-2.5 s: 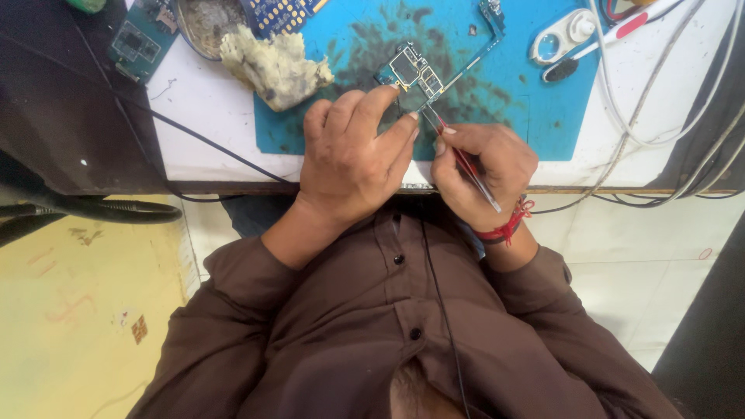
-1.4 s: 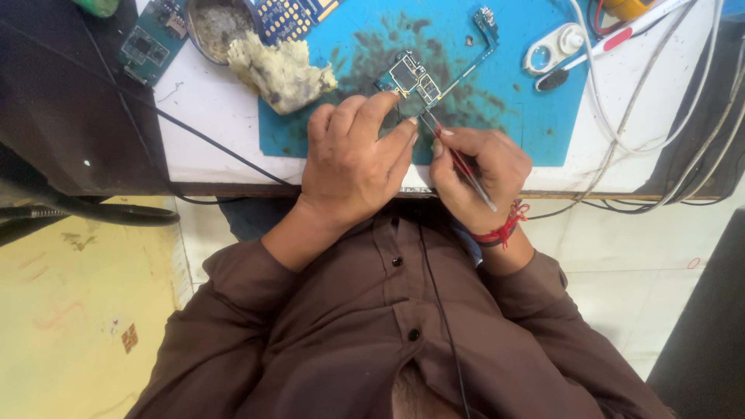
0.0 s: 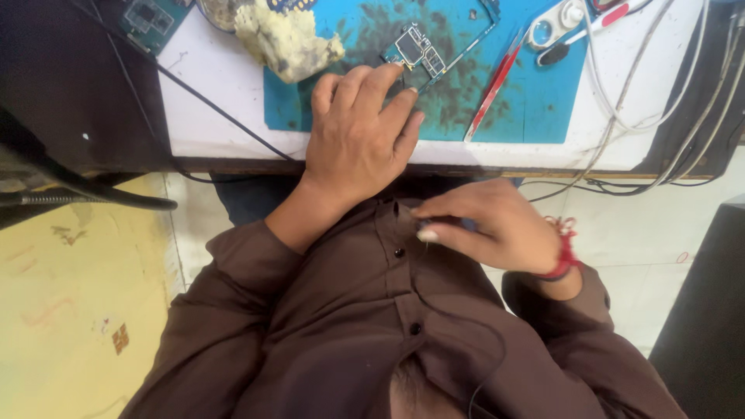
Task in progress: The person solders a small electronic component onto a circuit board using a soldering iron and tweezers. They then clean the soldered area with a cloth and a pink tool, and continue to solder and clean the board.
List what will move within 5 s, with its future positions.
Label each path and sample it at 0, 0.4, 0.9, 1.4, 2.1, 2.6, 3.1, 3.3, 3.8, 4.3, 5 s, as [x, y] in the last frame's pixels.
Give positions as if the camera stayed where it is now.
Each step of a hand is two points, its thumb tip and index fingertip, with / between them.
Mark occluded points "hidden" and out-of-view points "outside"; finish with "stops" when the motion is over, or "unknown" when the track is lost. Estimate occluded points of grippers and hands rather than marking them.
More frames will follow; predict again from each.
pink utility knife: hidden hidden hidden hidden hidden hidden [492, 149] [485, 137] [458, 154] stops
L-shaped phone circuit board: [417, 51] [417, 51] [416, 51] [421, 61] [419, 70] [421, 57] stops
left hand: [418, 120]/[410, 95] [417, 115]/[409, 91] [416, 119]/[409, 90] [417, 120]/[415, 91] [423, 133]/[417, 100] stops
right hand: [428, 240]/[424, 219] [579, 287]/[566, 251] [568, 237]/[568, 200] [457, 141]/[472, 114] unknown

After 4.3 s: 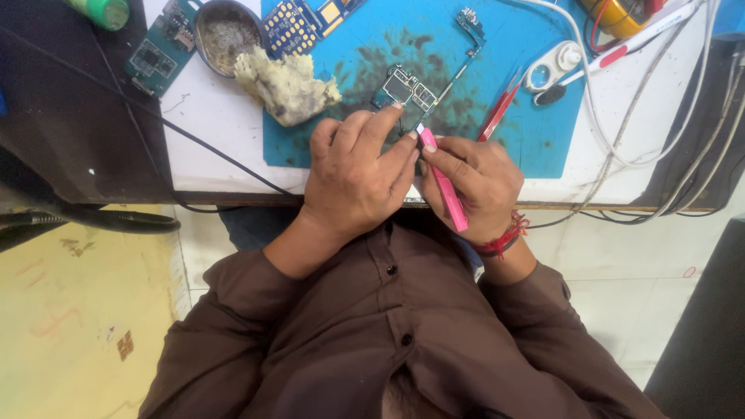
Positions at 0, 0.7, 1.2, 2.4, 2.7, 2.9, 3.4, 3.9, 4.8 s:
pink utility knife: [443, 180] [446, 182] [447, 180] [446, 181] [445, 181] [443, 183] [442, 183] [495, 160] [492, 132]
right hand: [428, 165]/[428, 145] [428, 165]/[429, 148] [431, 164]/[432, 147] [431, 163]/[432, 146] [432, 164]/[431, 148] [431, 165]/[430, 149] [432, 167]/[429, 149] [465, 146]/[481, 131] [461, 132]/[474, 122]

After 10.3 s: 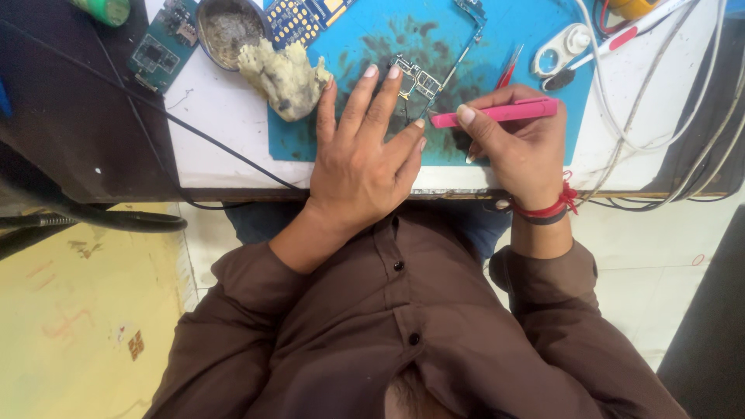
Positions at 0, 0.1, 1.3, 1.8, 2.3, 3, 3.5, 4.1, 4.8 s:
pink utility knife: [495, 113] [494, 112] [493, 112] [494, 110] [498, 114] [477, 202] [559, 69] [549, 82] [549, 82]
stained yellowish cloth: [284, 78] [284, 78] [284, 78] [284, 78] [284, 78] [284, 78] [284, 78] [398, 206] [410, 199]
left hand: [420, 145]/[416, 123] [421, 145]/[417, 122] [422, 146]/[418, 123] [422, 145]/[417, 123] [422, 145]/[418, 123] [411, 196]/[407, 177] [327, 139]/[302, 118] [384, 203]/[391, 199] [397, 202]/[396, 195]
right hand: [464, 111]/[471, 111] [463, 112]/[470, 112] [460, 111]/[468, 112] [463, 109]/[471, 109] [468, 114]/[475, 114] [447, 207]/[453, 192] [516, 113]/[582, 73] [419, 211]/[419, 185] [434, 215]/[433, 212]

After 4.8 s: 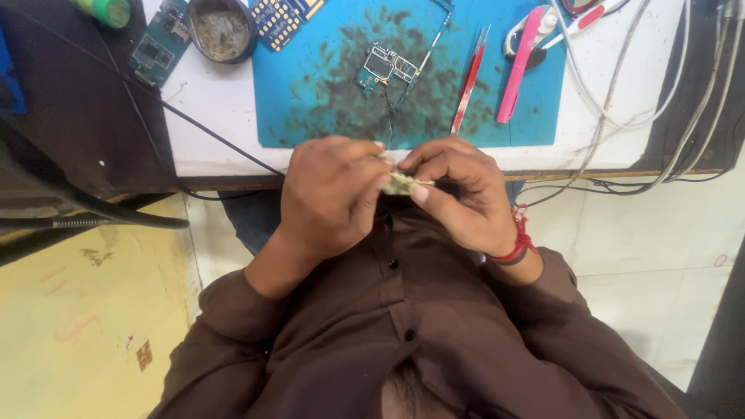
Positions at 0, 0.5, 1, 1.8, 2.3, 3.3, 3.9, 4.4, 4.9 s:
stained yellowish cloth: [399, 182] [442, 226] [468, 197] [417, 95] [414, 101] [417, 97] [425, 119] [422, 100] [420, 99]
left hand: [381, 174]/[380, 167] [417, 214]/[414, 210] [397, 118]/[393, 99] [402, 123]/[402, 98] stops
right hand: [420, 192]/[420, 189] [468, 180]/[448, 180] [530, 129]/[537, 119] [434, 134]/[414, 97] [427, 129]/[407, 99] [431, 129]/[414, 92] [432, 129]/[428, 118] [428, 118]/[417, 100] [428, 126]/[413, 100]

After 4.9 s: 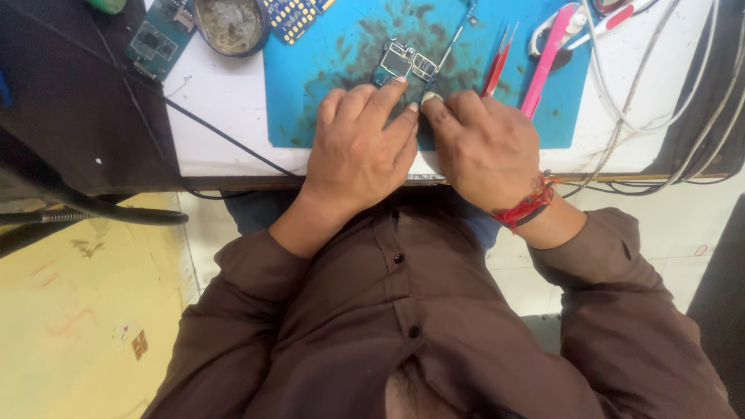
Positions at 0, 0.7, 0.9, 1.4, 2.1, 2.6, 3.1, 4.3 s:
pink utility knife: [546, 61] [546, 61] [546, 61] [546, 61] [546, 61] [546, 61] [546, 61] [424, 189]
stained yellowish cloth: [430, 97] [429, 95] [431, 85] [429, 93] [427, 87] [439, 132] [395, 157] [281, 69]
left hand: [414, 128]/[413, 104] [413, 127]/[412, 102] [415, 127]/[413, 105] [415, 125]/[412, 102] [414, 129]/[411, 106] [424, 158]/[428, 116] [373, 144]/[399, 101] [419, 186]/[429, 165]
right hand: [440, 129]/[425, 101] [439, 129]/[424, 95] [445, 119]/[428, 87] [444, 123]/[426, 93] [443, 113]/[425, 89] [440, 141]/[451, 133] [509, 109]/[517, 99] [437, 191]/[421, 193]

